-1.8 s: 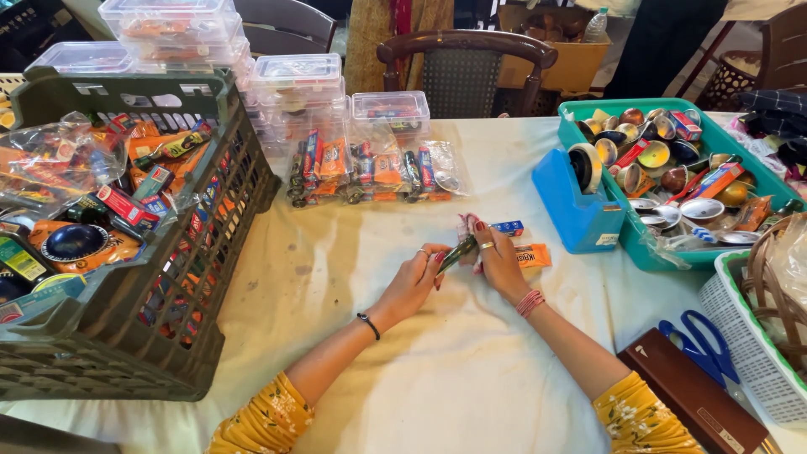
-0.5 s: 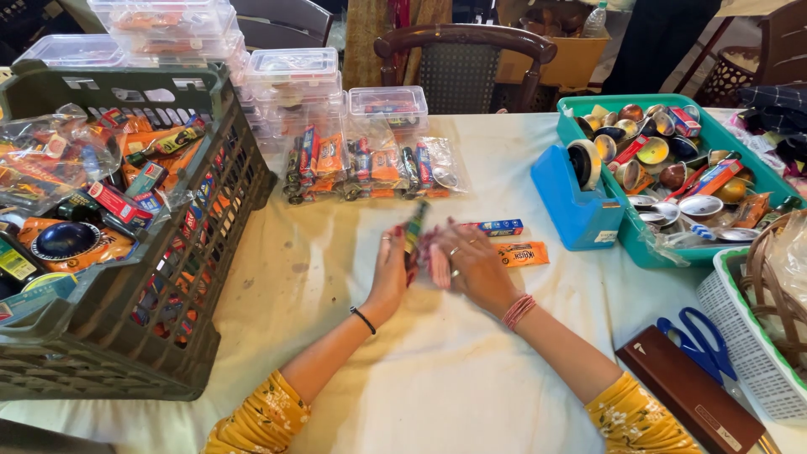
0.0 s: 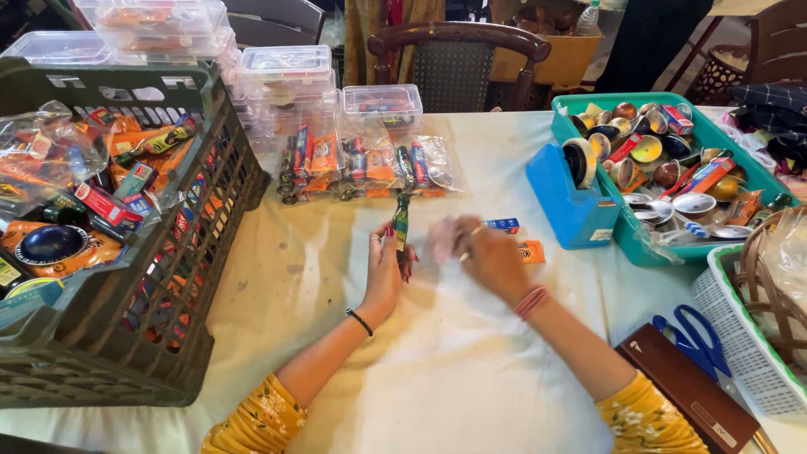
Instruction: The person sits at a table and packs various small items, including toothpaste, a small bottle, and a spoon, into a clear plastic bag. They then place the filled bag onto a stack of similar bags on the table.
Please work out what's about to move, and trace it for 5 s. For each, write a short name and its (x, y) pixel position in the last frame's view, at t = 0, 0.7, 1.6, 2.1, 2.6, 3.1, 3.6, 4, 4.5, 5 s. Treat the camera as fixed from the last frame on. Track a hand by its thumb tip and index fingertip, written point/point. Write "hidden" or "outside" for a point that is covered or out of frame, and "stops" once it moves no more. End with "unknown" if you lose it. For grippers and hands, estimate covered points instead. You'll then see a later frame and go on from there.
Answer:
small dark green bottle: (401, 228) (412, 232) (446, 251) (456, 281) stops
pink and red patterned cloth: (444, 240) (543, 219) (531, 233) stops
clear plastic bag: (48, 154) (48, 154) (48, 154) (48, 154) (64, 130) (72, 118) (466, 226) (459, 227) (437, 243) (433, 252)
left hand: (391, 233)/(396, 227) (397, 232)/(401, 227) (439, 263)/(431, 246) (428, 265)/(399, 244) outside (82, 122)/(42, 116) (472, 281)/(447, 232) (451, 247)/(425, 215) (409, 232)/(408, 219) (403, 227)/(412, 215)
right hand: (461, 247)/(460, 225) (519, 259)/(492, 215) (557, 241)/(555, 217) (623, 246)/(633, 193) (610, 233)/(620, 193) (597, 248)/(611, 196) (473, 248)/(462, 223) (462, 247)/(461, 250) (469, 245)/(460, 257) (462, 253)/(456, 261)

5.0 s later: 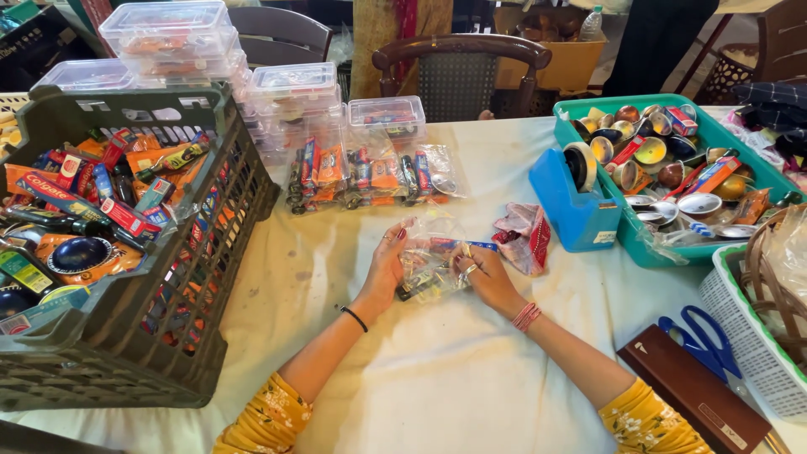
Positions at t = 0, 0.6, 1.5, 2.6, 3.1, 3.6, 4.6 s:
clear plastic bag: (431, 259) (430, 254) (441, 261) (445, 260) (433, 261) (480, 306) (445, 261)
left hand: (402, 236)/(411, 223) (398, 231)/(416, 223) (405, 239)/(410, 243) (408, 240)/(411, 251) (417, 261)/(412, 272) (443, 275)/(428, 289) (411, 242)/(416, 258)
right hand: (460, 259)/(455, 267) (459, 247)/(455, 247) (463, 244)/(470, 252) (494, 227)/(473, 234) (501, 216)/(456, 240) (469, 247)/(459, 249) (467, 256)/(457, 244)

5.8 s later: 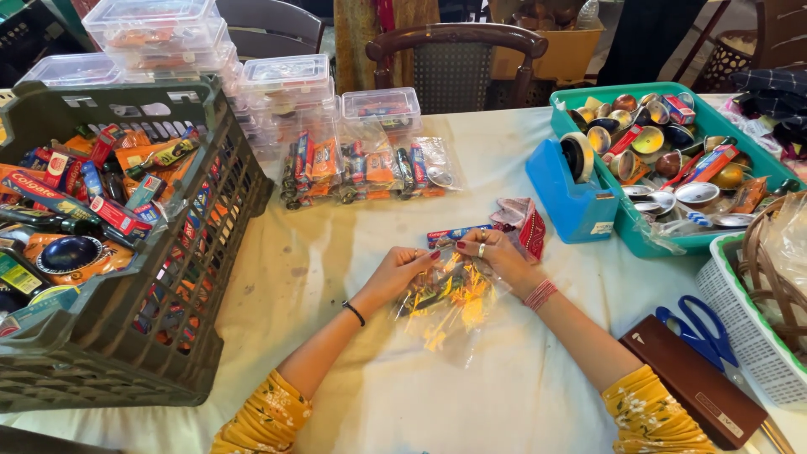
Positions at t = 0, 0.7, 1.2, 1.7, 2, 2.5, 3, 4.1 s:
small dark green bottle: (431, 298) (431, 298) (431, 298) (429, 306) (461, 310) (459, 318) (465, 258) (482, 227)
clear plastic bag: (450, 300) (448, 293) (442, 246) (403, 244) (417, 253) (421, 262) (424, 276) (454, 301)
left hand: (433, 257)/(441, 270) (426, 254)/(435, 263) (387, 221)/(421, 219) (384, 221)/(401, 217) (408, 231)/(421, 230) (413, 235)/(422, 231) (424, 245)/(430, 247) (448, 270)/(458, 272)
right hand: (461, 246)/(460, 250) (455, 247)/(454, 254) (482, 235)/(484, 229) (441, 307)/(440, 298) (471, 298)/(478, 290) (474, 317)/(473, 311) (473, 281)/(466, 260) (497, 233)/(488, 215)

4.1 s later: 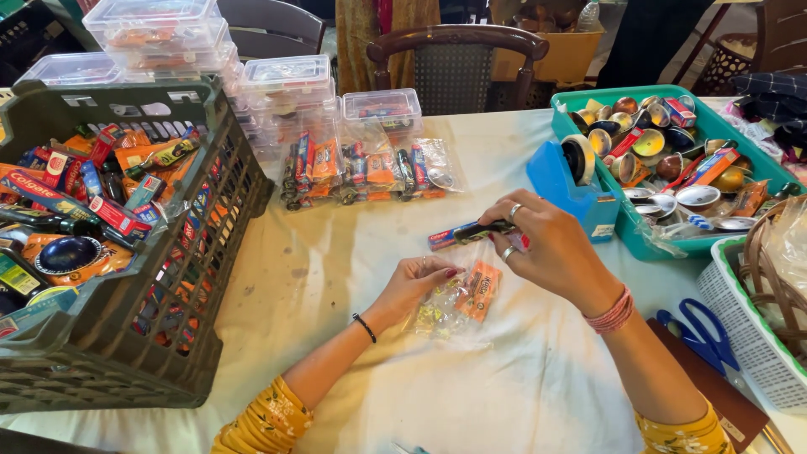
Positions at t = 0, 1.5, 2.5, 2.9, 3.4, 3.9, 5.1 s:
small dark green bottle: (482, 230) (423, 294) (436, 276) (428, 288) stops
blue and red toothpaste box: (451, 236) (451, 236) (451, 236) (451, 236) (473, 220) (488, 195) (503, 212)
clear plastic bag: (454, 303) (451, 304) (464, 280) (455, 272) (454, 275) (451, 277) (458, 279)
left hand: (448, 272)/(458, 274) (439, 261)/(450, 253) (443, 268)/(452, 256) (445, 270)/(447, 261) (447, 270)/(449, 267) (449, 271)/(451, 268) (437, 260)/(449, 263)
right hand: (497, 235)/(488, 218) (441, 261)/(438, 257) (476, 242)/(467, 242) (486, 212)/(468, 213) (490, 231)/(496, 216) (510, 194)/(528, 174) (517, 194)/(524, 176)

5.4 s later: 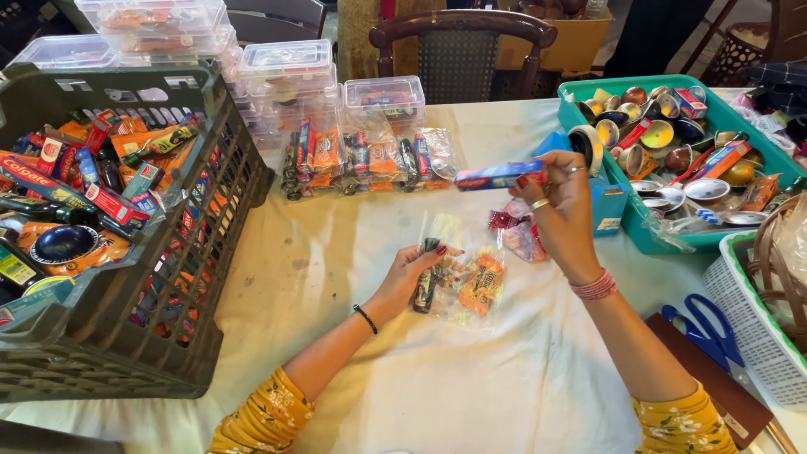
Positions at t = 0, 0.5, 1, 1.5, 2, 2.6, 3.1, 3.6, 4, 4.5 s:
small dark green bottle: (426, 279) (430, 280) (431, 283) (429, 283) (423, 289) (424, 287) (418, 289) (434, 255) (436, 244) (405, 230)
blue and red toothpaste box: (499, 177) (486, 216) (474, 228) (471, 226) (462, 237) (464, 228) (446, 236) (452, 253) (455, 249) (423, 226)
clear plastic bag: (459, 271) (459, 277) (461, 283) (460, 288) (454, 291) (458, 291) (451, 289) (459, 260) (464, 256) (436, 219)
left hand: (440, 253)/(457, 253) (442, 253)/(457, 250) (449, 259)/(460, 258) (447, 259)/(456, 261) (447, 257)/(455, 259) (446, 267)/(452, 251) (441, 254)/(437, 256) (442, 256)/(443, 241) (448, 265)/(451, 246) (425, 245)/(417, 228)
right hand: (525, 178)/(542, 160) (498, 195)/(502, 172) (492, 203)/(502, 192) (492, 202)/(501, 192) (475, 220)/(483, 204) (476, 214)/(486, 196) (460, 227)/(461, 206) (468, 233)/(464, 212) (481, 216)/(480, 219) (482, 268)/(480, 243)

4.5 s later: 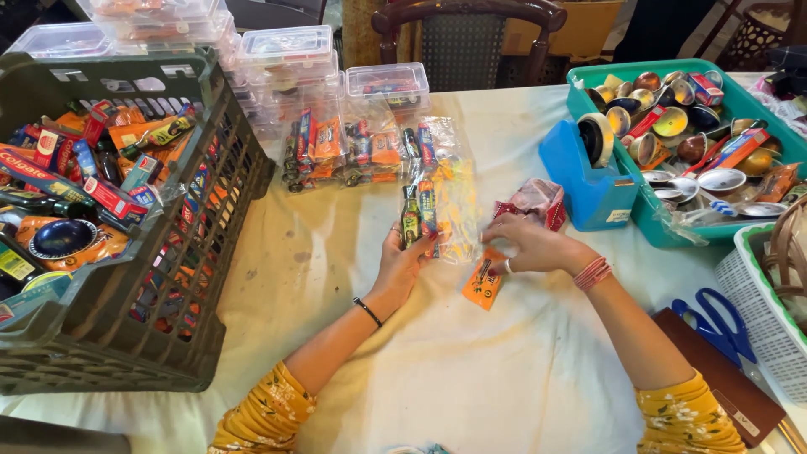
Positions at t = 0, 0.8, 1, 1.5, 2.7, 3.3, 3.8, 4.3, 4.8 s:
small dark green bottle: (410, 222) (434, 238) (438, 242) (432, 242) (421, 242) (416, 244) (419, 246) (430, 239) (409, 231)
blue and red toothpaste box: (427, 217) (453, 241) (457, 245) (452, 244) (441, 240) (434, 236) (436, 237) (447, 232) (427, 222)
orange sachet: (485, 277) (558, 151) (536, 158) (514, 172) (470, 248) (458, 239) (461, 240) (468, 234) (452, 225)
clear plastic bag: (441, 211) (469, 249) (473, 252) (464, 249) (457, 239) (452, 235) (455, 235) (460, 227) (436, 217)
left hand: (430, 237)/(422, 219) (451, 255)/(449, 233) (455, 260)/(454, 235) (454, 258)/(448, 235) (446, 246)/(441, 232) (417, 228)/(427, 221) (417, 226)/(430, 218) (451, 253)/(443, 226) (436, 244)/(428, 217)
right hand: (488, 260)/(486, 234) (557, 173)/(579, 138) (533, 175)/(580, 121) (515, 187)/(541, 139) (497, 215)/(490, 196) (478, 247)/(477, 244) (475, 221)/(473, 229) (483, 215)/(477, 222) (480, 244)/(475, 232)

